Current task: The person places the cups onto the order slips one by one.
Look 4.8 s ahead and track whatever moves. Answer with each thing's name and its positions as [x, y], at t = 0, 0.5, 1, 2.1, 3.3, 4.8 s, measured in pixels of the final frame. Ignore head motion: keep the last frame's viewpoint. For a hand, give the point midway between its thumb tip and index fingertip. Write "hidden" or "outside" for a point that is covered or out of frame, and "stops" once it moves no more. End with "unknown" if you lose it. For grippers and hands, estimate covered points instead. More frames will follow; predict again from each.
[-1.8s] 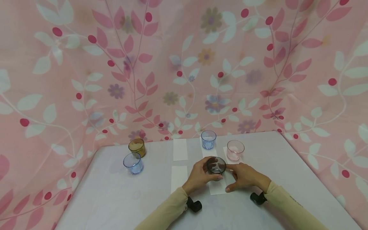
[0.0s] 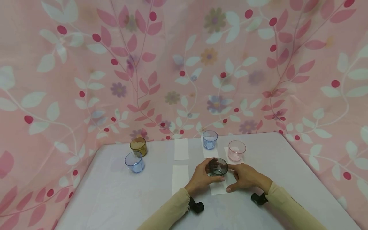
left hand: [221, 170] [221, 170] [220, 170] [198, 172] [126, 145] [134, 143]
right hand: [224, 179] [223, 180] [224, 179] [228, 177] [202, 139] [187, 147]

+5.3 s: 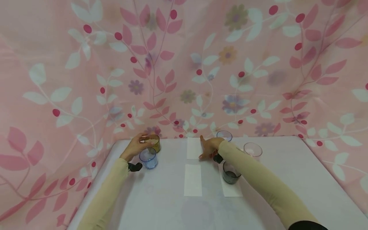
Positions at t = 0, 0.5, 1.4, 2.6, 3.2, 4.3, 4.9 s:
amber glass cup: [153, 144] [153, 144] [154, 143] [150, 135] [162, 134] [189, 139] [193, 142]
left hand: [149, 139] [152, 139] [154, 140] [148, 132] [161, 132] [187, 136] [192, 138]

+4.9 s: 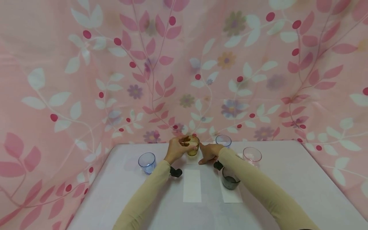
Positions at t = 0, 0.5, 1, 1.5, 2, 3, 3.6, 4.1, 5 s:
left hand: [191, 142] [194, 142] [194, 143] [193, 143] [194, 143] [194, 144] [192, 145] [182, 142] [141, 150]
right hand: [197, 154] [198, 155] [198, 156] [198, 155] [198, 155] [197, 154] [200, 147] [197, 148] [197, 182]

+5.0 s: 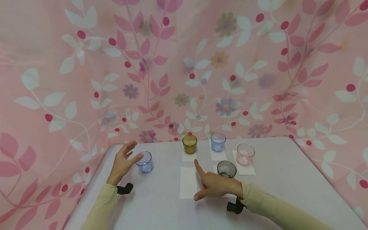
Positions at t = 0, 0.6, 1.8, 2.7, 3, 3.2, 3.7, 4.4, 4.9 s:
clear blue glass cup: [144, 162] [144, 162] [144, 162] [150, 163] [158, 165] [164, 167] [174, 173] [184, 180] [187, 179]
left hand: [137, 149] [141, 159] [144, 161] [150, 162] [158, 164] [163, 166] [174, 173] [185, 180] [188, 179]
right hand: [193, 179] [193, 184] stops

